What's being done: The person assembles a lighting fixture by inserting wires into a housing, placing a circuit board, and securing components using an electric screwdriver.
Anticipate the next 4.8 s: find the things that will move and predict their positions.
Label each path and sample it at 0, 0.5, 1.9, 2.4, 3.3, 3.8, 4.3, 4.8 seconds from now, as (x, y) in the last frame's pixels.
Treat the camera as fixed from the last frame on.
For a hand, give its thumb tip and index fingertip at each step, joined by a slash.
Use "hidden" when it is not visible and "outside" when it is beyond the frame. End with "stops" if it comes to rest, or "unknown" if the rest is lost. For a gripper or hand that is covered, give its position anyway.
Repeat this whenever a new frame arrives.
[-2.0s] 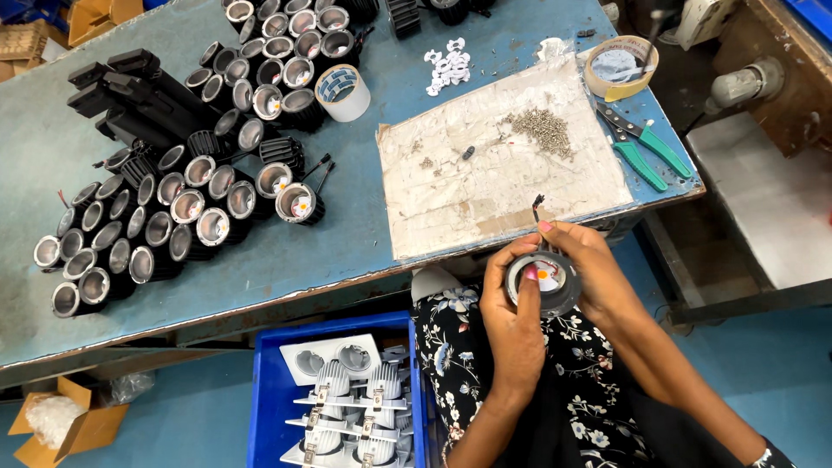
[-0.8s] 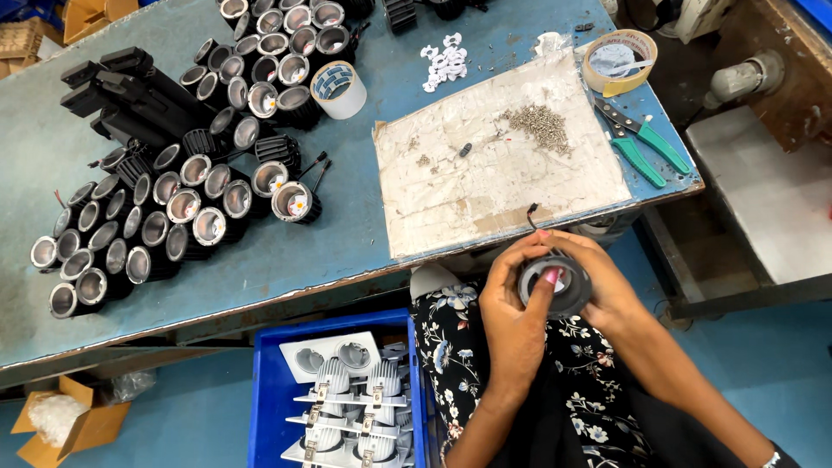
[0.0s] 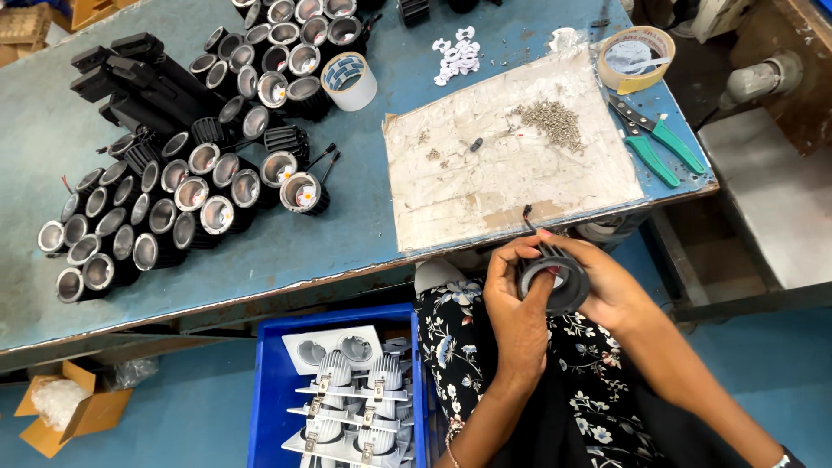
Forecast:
black finned light housing with wire: (554, 279) (559, 285) (549, 287) (540, 288) (533, 212) (516, 191) (506, 183) (510, 181)
left hand: (554, 269)/(536, 256) (558, 276)/(548, 262) (557, 278)/(545, 257) (550, 279)/(541, 260) (558, 240)/(521, 179) (544, 207)/(488, 151) (515, 205)/(498, 162) (527, 213)/(513, 166)
right hand: (553, 239)/(542, 242) (554, 243)/(540, 244) (551, 241)/(541, 243) (545, 247)/(538, 251) (537, 176)/(541, 180) (526, 163)/(527, 164) (529, 188)/(537, 179) (529, 198)/(532, 189)

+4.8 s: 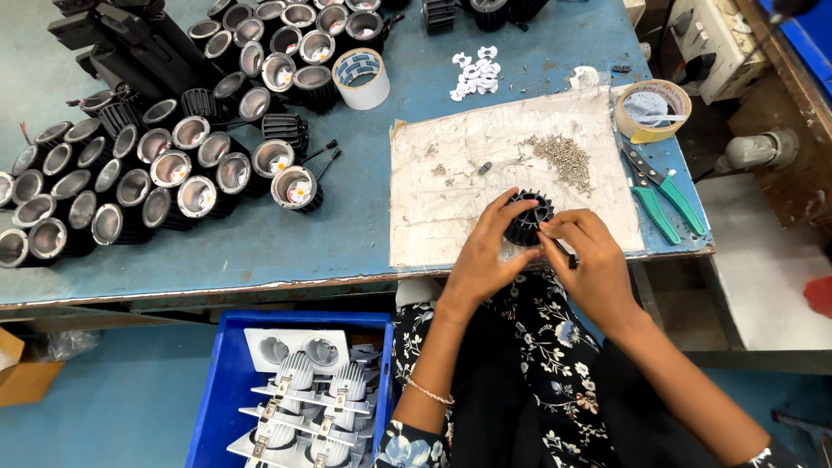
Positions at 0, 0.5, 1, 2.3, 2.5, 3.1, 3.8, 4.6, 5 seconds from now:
small black wire clamp: (484, 168) (484, 168) (491, 165) (540, 203) (542, 200) (547, 204) hidden hidden hidden
left hand: (537, 253)/(532, 204) (538, 246)/(535, 218) (532, 243)/(533, 219) (546, 240)/(528, 208) (526, 235)/(532, 198) (539, 209)/(542, 197) stops
right hand: (543, 240)/(547, 231) (531, 173)/(526, 168) (500, 169)/(502, 161) (552, 218)/(551, 208) (554, 222)/(553, 210) (558, 219)/(555, 208) (541, 252)/(539, 223) (596, 160)/(602, 154) (614, 143)/(612, 138)

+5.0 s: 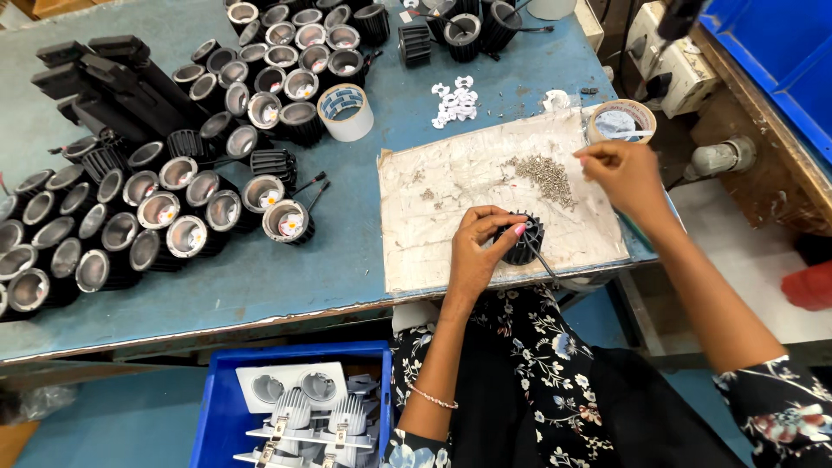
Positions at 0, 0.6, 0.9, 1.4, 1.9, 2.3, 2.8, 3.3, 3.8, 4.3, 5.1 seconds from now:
green electric screwdriver: (680, 17) (680, 17) outside (595, 20) (666, 39) (665, 35) outside (647, 32) (603, 76) (578, 88) (563, 103)
left hand: (519, 230)/(521, 219) (520, 232)/(521, 221) (521, 232)/(521, 222) (521, 234)/(522, 222) (521, 232)/(523, 221) (520, 232)/(521, 222) (524, 233)/(525, 222) (521, 231)/(522, 220) (525, 231)/(525, 219) (527, 231)/(526, 218) (536, 263)/(525, 221)
right hand: (582, 160)/(580, 156) (533, 88)/(535, 84) (523, 82)/(524, 80) (560, 88)/(578, 84) (596, 131)/(608, 117) (589, 132)/(592, 123) (633, 69)/(651, 26) (739, 8)/(650, 31) (688, 53)/(600, 82) (653, 59)/(582, 90) (635, 58)/(573, 95)

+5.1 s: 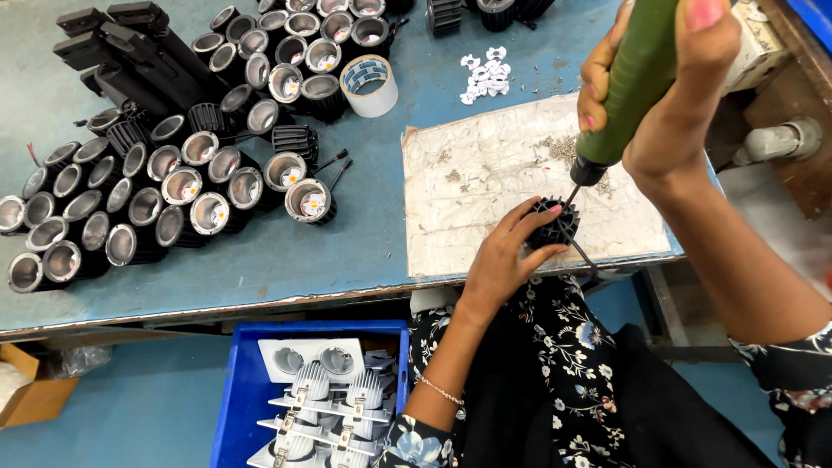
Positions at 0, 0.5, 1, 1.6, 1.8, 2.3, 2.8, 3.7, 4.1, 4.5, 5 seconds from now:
green electric screwdriver: (632, 81) (616, 83) (644, 74) outside outside outside (785, 97) (675, 172) (676, 172) (688, 184) (767, 118)
left hand: (565, 253)/(556, 208) (565, 251)/(554, 212) (565, 251)/(552, 210) (609, 186)/(618, 183) (611, 189)/(619, 183) (628, 145)/(624, 143) (549, 243)/(553, 240) (590, 278)/(587, 272) (595, 280)/(581, 277) (587, 286)/(578, 290) (543, 258)/(535, 164)
right hand: (713, 24)/(626, 69) (671, 29)/(609, 72) (738, 9)/(641, 55) outside/(829, 34) outside outside outside/(740, 97) (679, 108)/(676, 144) (696, 103)/(679, 130) (738, 107)/(723, 110) outside/(755, 106)

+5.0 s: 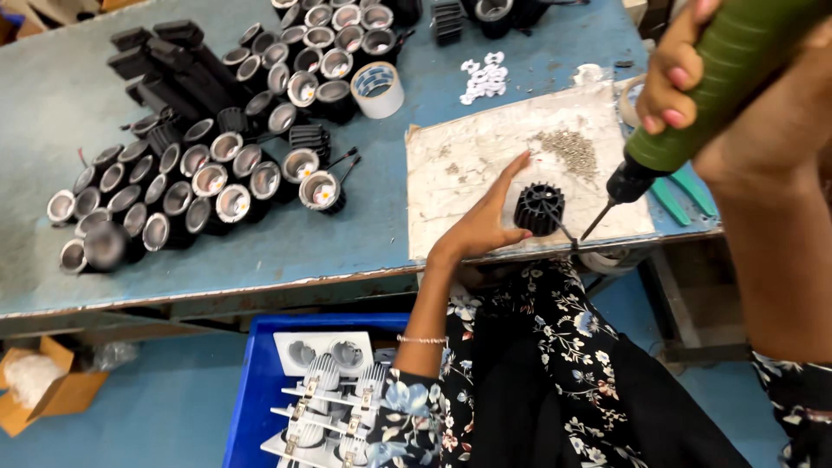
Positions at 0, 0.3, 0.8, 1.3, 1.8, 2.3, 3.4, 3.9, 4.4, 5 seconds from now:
black finned light housing with wire: (539, 209) (541, 213) (552, 226) (549, 225) (551, 231) (554, 230) (559, 223) stops
green electric screwdriver: (712, 81) (750, 70) (732, 64) (685, 67) (647, 69) (629, 78) (655, 57) (650, 52) (631, 50) (622, 57)
left hand: (538, 237)/(527, 148) (559, 246)/(541, 164) (571, 246)/(550, 201) (547, 219)/(550, 205) (551, 220)/(550, 212) (554, 218)/(554, 209) (571, 244)/(554, 213) (573, 241)/(550, 208) (576, 243)/(549, 195) (577, 243)/(549, 195)
right hand: outside/(706, 74) outside/(729, 57) outside/(715, 59) (821, 24)/(676, 58) (741, 32)/(633, 67) (689, 45)/(612, 67) (580, 68)/(609, 64) (586, 59)/(609, 59) (581, 53)/(605, 33) (565, 53)/(589, 65)

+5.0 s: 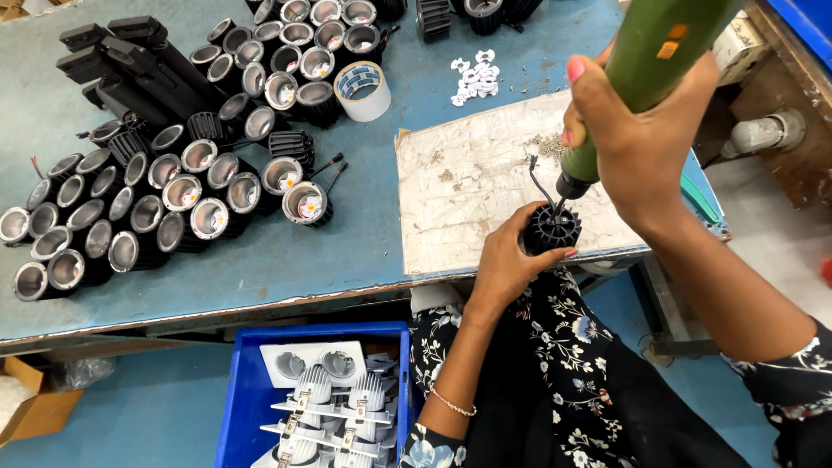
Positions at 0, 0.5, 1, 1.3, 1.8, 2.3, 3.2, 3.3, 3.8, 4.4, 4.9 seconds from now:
green electric screwdriver: (640, 72) (640, 70) (665, 66) (682, 60) (673, 63) (653, 64) (675, 84) (684, 86) (735, 110) (711, 100) (682, 95)
right hand: (575, 65)/(601, 79) (574, 91)/(598, 70) (607, 73)/(622, 65) (626, 58)/(644, 56) (619, 63)/(640, 71) (579, 64)/(625, 53) outside/(675, 21) (685, 3)/(688, 30) (800, 50)/(732, 57) (811, 76)/(673, 90) (743, 81)/(642, 86)

